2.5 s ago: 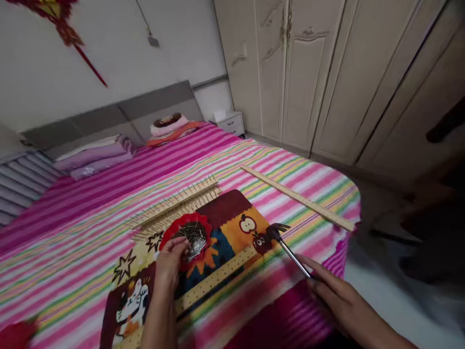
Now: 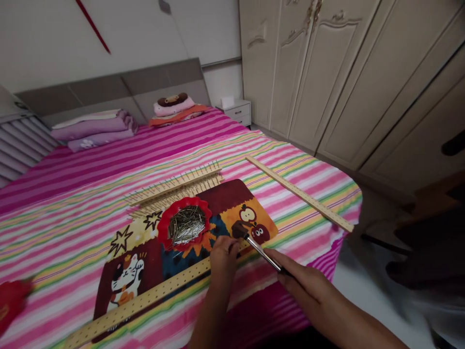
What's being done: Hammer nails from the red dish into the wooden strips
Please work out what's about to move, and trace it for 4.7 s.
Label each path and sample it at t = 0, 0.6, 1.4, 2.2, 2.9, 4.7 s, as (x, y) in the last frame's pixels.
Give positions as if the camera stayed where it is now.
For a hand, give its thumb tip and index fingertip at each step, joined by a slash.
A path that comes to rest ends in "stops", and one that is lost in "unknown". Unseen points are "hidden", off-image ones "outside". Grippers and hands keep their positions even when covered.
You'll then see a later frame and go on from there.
claw hammer with steel shaft: (262, 252) (285, 248) (286, 253) (286, 256) (265, 263) (284, 260)
thin steel nail: hidden hidden (212, 236) (231, 244) (232, 246) hidden
left hand: (238, 243)/(241, 248) (196, 231)/(199, 233) (210, 242)/(208, 238) (232, 242)/(227, 242) (232, 245)/(231, 248) (214, 251)/(211, 242)
right hand: (280, 274)/(261, 243) (299, 270)/(285, 245) (299, 276)/(284, 251) (300, 282)/(285, 254) (280, 283)/(260, 257) (298, 283)/(283, 258)

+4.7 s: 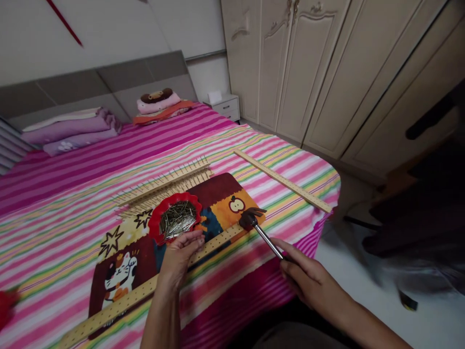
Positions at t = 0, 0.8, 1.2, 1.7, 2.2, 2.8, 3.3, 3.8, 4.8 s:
claw hammer with steel shaft: (268, 241) (253, 243) (245, 244) (234, 247) (256, 244) (257, 244) (256, 247) (238, 248) (250, 246)
thin steel nail: (203, 235) (215, 237) (218, 239) (216, 241) hidden hidden hidden hidden hidden
thin steel nail: hidden hidden hidden hidden hidden (188, 252) (208, 241) (210, 242) hidden
left hand: (204, 239)/(201, 233) (214, 236)/(211, 235) (216, 239)/(217, 240) (216, 240)/(218, 242) (170, 247)/(170, 247) (188, 249)/(183, 247) (206, 241)/(205, 240) (209, 242)/(209, 241) (180, 224)/(182, 225)

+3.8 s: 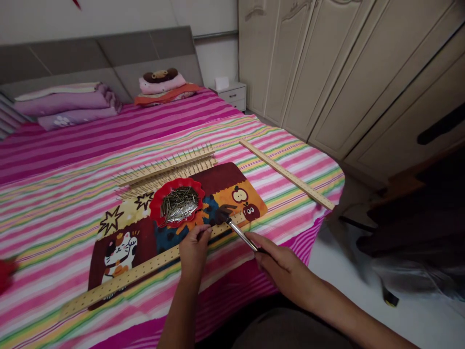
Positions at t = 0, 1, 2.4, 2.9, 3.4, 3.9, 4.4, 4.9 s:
claw hammer with steel shaft: (242, 236) (253, 235) (251, 240) (251, 241) (223, 239) (248, 234) (253, 236) (252, 239)
left hand: (210, 229)/(209, 228) (181, 209)/(182, 210) (202, 231)/(198, 228) (205, 231)/(203, 232) (207, 232)/(207, 236) (187, 222)/(189, 221) (184, 211)/(186, 214) (181, 215)/(178, 216)
right hand: (256, 253)/(241, 231) (266, 252)/(253, 231) (266, 259)/(250, 238) (264, 258)/(249, 235) (240, 256)/(220, 233) (261, 252)/(248, 231) (264, 254)/(251, 235) (263, 256)/(250, 236)

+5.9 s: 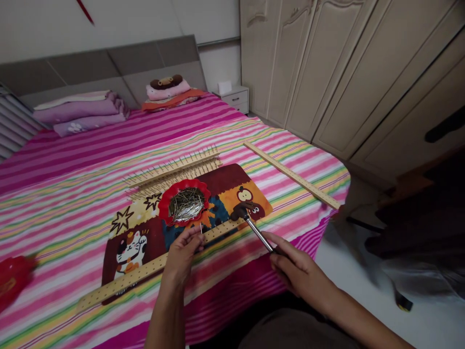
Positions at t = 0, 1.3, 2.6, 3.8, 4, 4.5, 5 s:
claw hammer with steel shaft: (259, 234) (228, 238) (256, 236) (253, 243) (252, 243) (250, 245) (216, 242)
thin steel nail: hidden hidden hidden (193, 234) (198, 234) (202, 236) (203, 236)
left hand: (205, 234)/(200, 230) (209, 233)/(209, 235) (192, 208)/(192, 211) (196, 235)/(191, 233) (201, 234)/(195, 232) (202, 235)/(199, 234) (202, 237)/(202, 238)
right hand: (269, 254)/(258, 235) (246, 255)/(227, 235) (268, 255)/(255, 237) (265, 262)/(251, 239) (265, 263)/(251, 239) (263, 266)/(248, 243) (233, 259)/(214, 237)

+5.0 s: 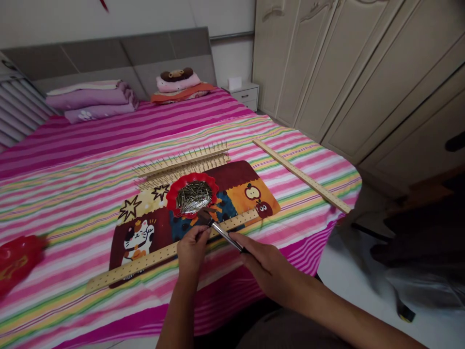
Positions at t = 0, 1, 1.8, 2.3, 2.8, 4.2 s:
claw hammer with steel shaft: (226, 236) (265, 232) (262, 237) (260, 241) (254, 243) (262, 235)
thin steel nail: hidden hidden (187, 221) (199, 231) (203, 232) hidden
left hand: (209, 230)/(209, 231) (192, 210)/(194, 210) (190, 222)/(185, 221) (202, 230)/(196, 228) (203, 231)/(200, 231) (189, 210)/(192, 212)
right hand: (243, 253)/(224, 230) (278, 250)/(265, 231) (274, 257)/(261, 237) (270, 262)/(258, 238) (265, 263)/(253, 239) (274, 254)/(261, 234)

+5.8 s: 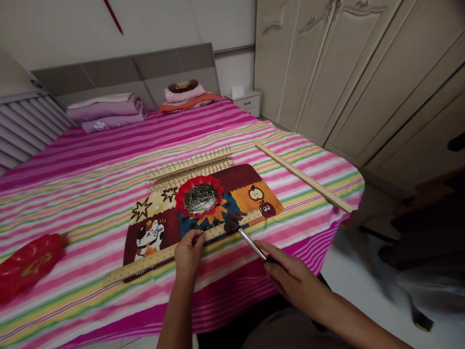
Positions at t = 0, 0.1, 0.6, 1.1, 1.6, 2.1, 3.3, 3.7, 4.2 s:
claw hammer with steel shaft: (251, 244) (242, 244) (223, 239) (262, 236) (261, 236) (258, 238) (257, 242) (247, 243) (209, 238)
thin steel nail: hidden hidden hidden hidden hidden (184, 218) (195, 232) (197, 234) (198, 235)
left hand: (205, 234)/(203, 236) (205, 234)/(204, 236) (204, 236)/(203, 238) (195, 210)/(194, 212) (194, 211)/(191, 212) (184, 219)/(182, 216) (196, 231)/(192, 231) (196, 234)/(195, 233) (197, 236)/(198, 238)
right hand: (262, 262)/(246, 242) (256, 262)/(238, 241) (241, 256)/(222, 236) (273, 252)/(261, 235) (272, 255)/(259, 237) (268, 256)/(256, 238) (266, 258)/(255, 240) (259, 261)/(245, 241) (225, 253)/(204, 234)

